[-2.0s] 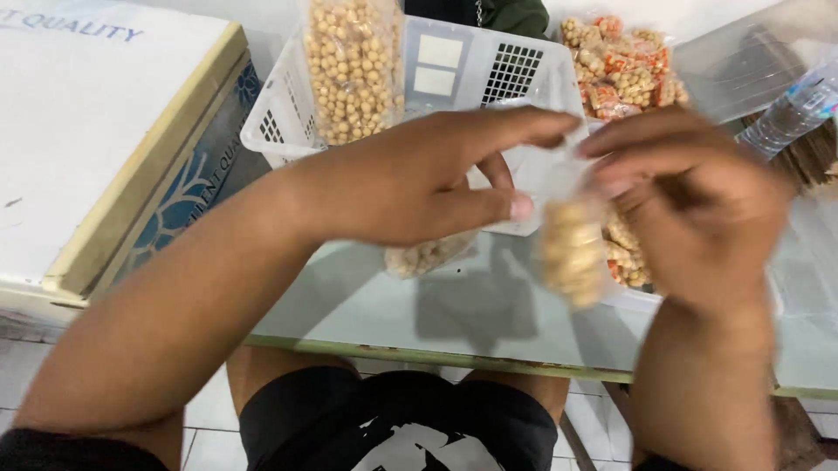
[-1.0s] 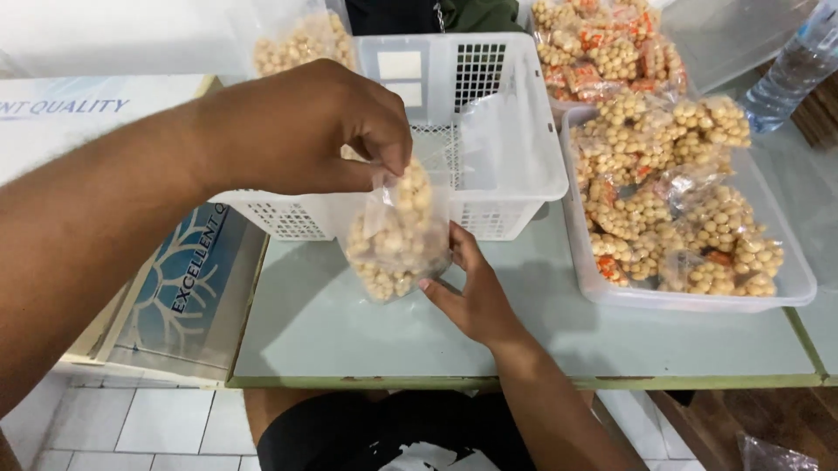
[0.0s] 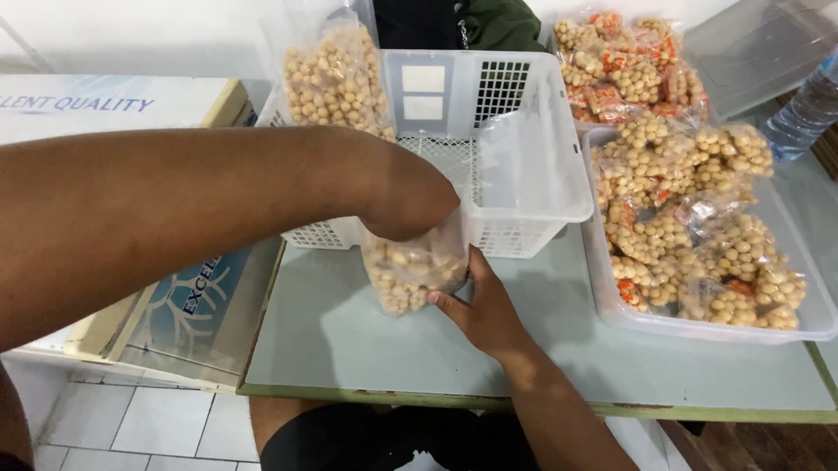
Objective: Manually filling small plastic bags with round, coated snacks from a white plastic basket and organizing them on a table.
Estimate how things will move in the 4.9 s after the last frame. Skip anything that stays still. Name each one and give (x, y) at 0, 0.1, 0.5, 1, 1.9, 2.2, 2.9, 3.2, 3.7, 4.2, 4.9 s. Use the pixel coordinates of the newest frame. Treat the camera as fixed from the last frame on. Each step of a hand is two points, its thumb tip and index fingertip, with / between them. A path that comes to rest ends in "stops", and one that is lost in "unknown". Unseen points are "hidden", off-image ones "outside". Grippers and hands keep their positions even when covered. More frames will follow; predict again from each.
large clear plastic bag of snack packets: (414, 264) (414, 264) (409, 264) (423, 274) (424, 278) (427, 279) (431, 286) (437, 271) (441, 260) (462, 248) (476, 253)
left hand: (411, 223)/(395, 222) (411, 226)/(395, 225) (407, 237)/(417, 230) (446, 258)/(457, 253) (467, 270)/(447, 254) (465, 278)/(430, 253) (443, 267)/(418, 263) (438, 265)/(415, 269) (451, 264)/(429, 267) (461, 237)/(436, 241) (429, 228)/(427, 231)
right hand: (426, 289)/(448, 239) (427, 288)/(446, 240) (435, 285)/(443, 248) (447, 299)/(444, 258) (435, 297)/(440, 252) (451, 300)/(462, 246) (490, 207)/(473, 213) (503, 195)/(493, 215) (511, 184)/(512, 205) (504, 184)/(512, 201) (515, 190)/(521, 211)

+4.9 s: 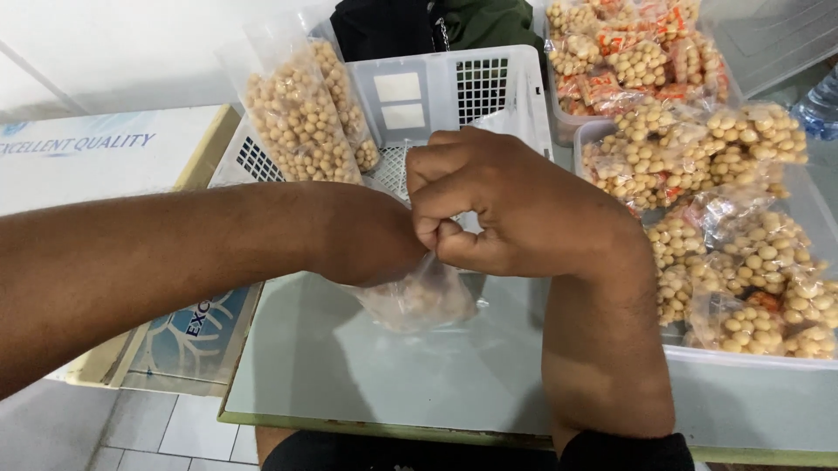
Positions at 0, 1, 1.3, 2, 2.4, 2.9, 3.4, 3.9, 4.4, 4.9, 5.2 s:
large clear plastic bag of snack packets: (414, 293) (413, 282) (415, 277) (403, 282) (403, 282) (403, 282) (411, 282) (422, 290) (423, 293) (417, 270) (389, 280)
small packet of round snacks: hidden hidden hidden (643, 84) (604, 62) (381, 222) (421, 255) hidden hidden hidden hidden
left hand: (384, 258)/(375, 264) (417, 235)/(453, 253) (392, 294)/(427, 228) (357, 267)/(396, 182) (432, 147)/(428, 6) (359, 212)/(382, 206) (374, 251)/(411, 224) (390, 264)/(374, 270) (400, 273)/(388, 278) (357, 257)/(342, 192) (379, 335)/(302, 256)
right hand: (434, 229)/(439, 254) (456, 205)/(431, 222) (609, 61)/(597, 68) (630, 90)/(669, 82) (632, 86)/(585, 68) (482, 219)/(463, 198) (462, 239)/(472, 257) (458, 244)/(478, 255) (461, 237)/(481, 257) (471, 247)/(474, 251) (451, 254)/(428, 251)

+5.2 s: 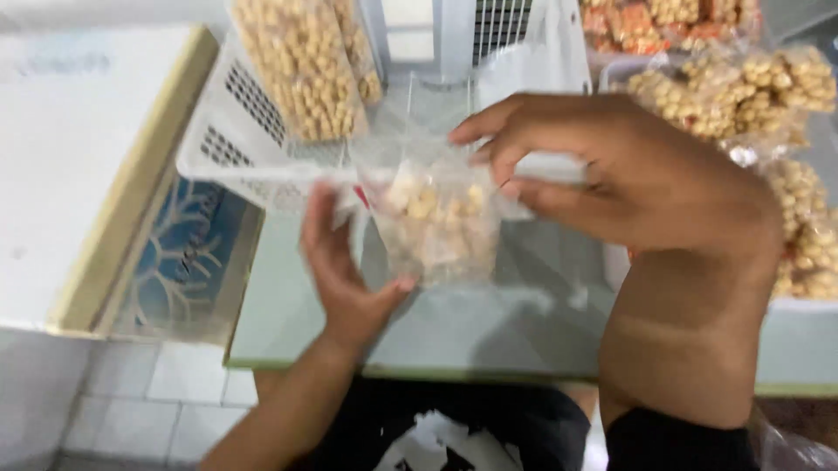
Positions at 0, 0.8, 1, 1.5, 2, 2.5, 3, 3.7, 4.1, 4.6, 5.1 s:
large clear plastic bag of snack packets: (432, 220) (463, 237) (461, 236) (450, 236) (444, 232) (439, 229) (440, 230) (440, 234) (451, 240) (418, 225) (420, 210)
left hand: (411, 279)/(322, 195) (436, 292)/(408, 199) (438, 294)/(412, 203) (439, 284)/(414, 208) (423, 277)/(397, 200) (152, 330)/(140, 317) (285, 304)/(287, 299) (266, 306)/(268, 305) (277, 305)/(272, 306) (276, 301)/(272, 304) (269, 312)/(268, 317)
right hand: (519, 188)/(492, 185) (442, 288)/(491, 191) (444, 281)/(492, 210) (435, 273)/(480, 193) (429, 270)/(450, 217) (439, 298)/(465, 222) (436, 293)/(471, 213) (437, 299)/(465, 218) (445, 304)/(461, 244) (402, 286)/(432, 211) (398, 264)/(431, 199)

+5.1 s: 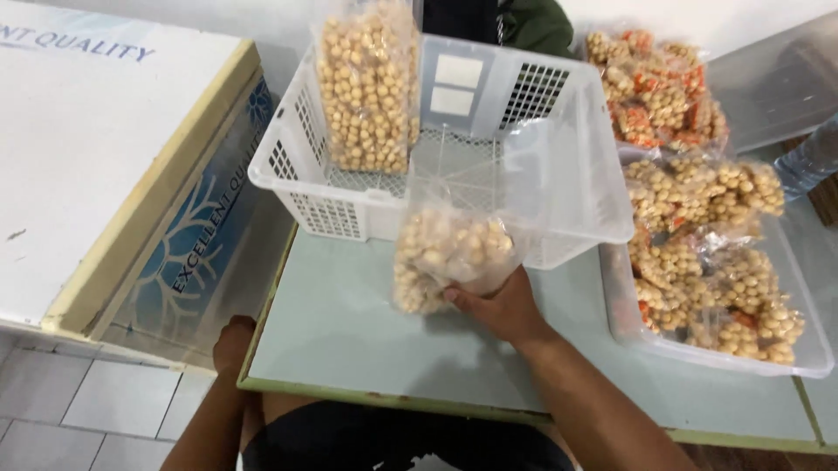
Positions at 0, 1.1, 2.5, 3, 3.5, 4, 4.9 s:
large clear plastic bag of snack packets: (453, 249) (454, 248) (454, 257) (445, 274) (434, 287) (447, 268) (451, 270)
left hand: (254, 334)/(251, 339) (266, 336)/(261, 340) (402, 273)/(404, 229) (372, 251)/(410, 223) (435, 321)/(405, 232) (440, 321)/(412, 243) (441, 320)/(416, 248)
right hand: (437, 297)/(467, 241) (437, 298)/(466, 236) (444, 307)/(469, 239) (574, 306)/(571, 218) (444, 269)/(427, 288) (704, 155)/(699, 162) (790, 138)/(781, 133)

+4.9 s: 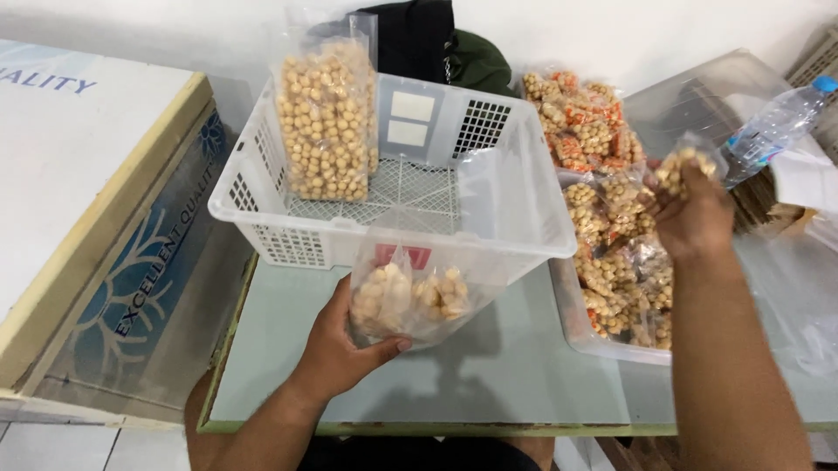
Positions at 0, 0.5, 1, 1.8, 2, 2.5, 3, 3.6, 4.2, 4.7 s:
large clear plastic bag of snack packets: (416, 290) (419, 292) (407, 300) (409, 305) (401, 306) (390, 301) (385, 299) (393, 295) (394, 297) (393, 304)
small packet of round snacks: (685, 167) (522, 195) (399, 264) (395, 304) (381, 306) (365, 306) (375, 307) hidden hidden hidden
left hand: (410, 340)/(381, 271) (398, 339)/(377, 261) (385, 337)/(370, 258) (359, 303)/(384, 287) (356, 303)/(379, 282) (352, 307)/(368, 269) (363, 258)/(386, 230) (370, 230)/(387, 225) (393, 234)/(406, 226) (400, 238)/(416, 233)
right hand: (690, 160)/(683, 156) (530, 212)/(514, 178) (424, 274)/(412, 261) (454, 250)/(420, 266) (441, 293)/(399, 275) (399, 284)/(361, 290) (412, 272)/(385, 259) (449, 279)/(464, 276) (454, 280)/(397, 283) (425, 304)/(367, 328)

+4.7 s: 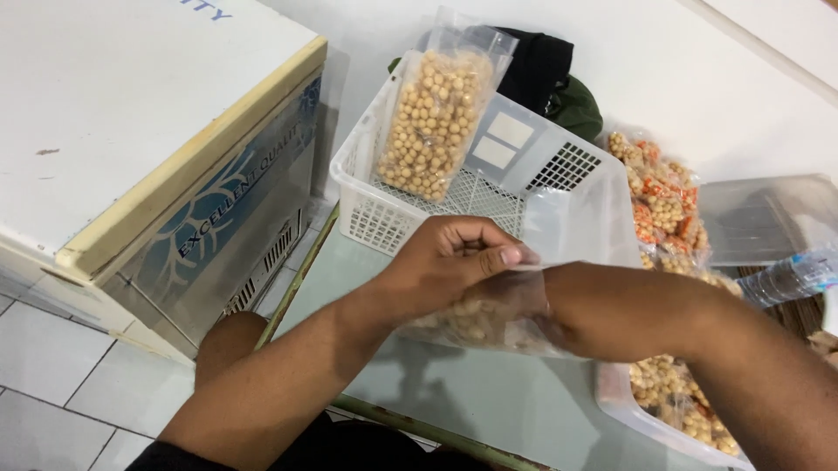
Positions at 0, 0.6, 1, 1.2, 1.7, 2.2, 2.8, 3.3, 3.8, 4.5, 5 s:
large clear plastic bag of snack packets: (491, 314) (476, 303) (475, 298) (475, 296) (489, 299) (492, 312) (508, 323) (524, 323) (497, 328) stops
left hand: (519, 255)/(530, 255) (501, 235)/(507, 237) (502, 229)/(511, 233) (497, 224)/(504, 230) (481, 352)/(462, 249) (488, 346)/(479, 286) (507, 296)/(501, 295) (501, 315)/(511, 274) (493, 299)/(498, 304) (489, 293)/(493, 291) (492, 368)/(482, 282)
right hand: (525, 325)/(456, 328) (520, 322)/(470, 312) (514, 296)/(501, 314) (527, 296)/(485, 287) (509, 362)/(553, 266) (486, 338)/(515, 297) (550, 313)/(524, 312) (544, 357)/(534, 283) (531, 331)/(508, 318) (521, 335)/(510, 308) (619, 360)/(651, 319)

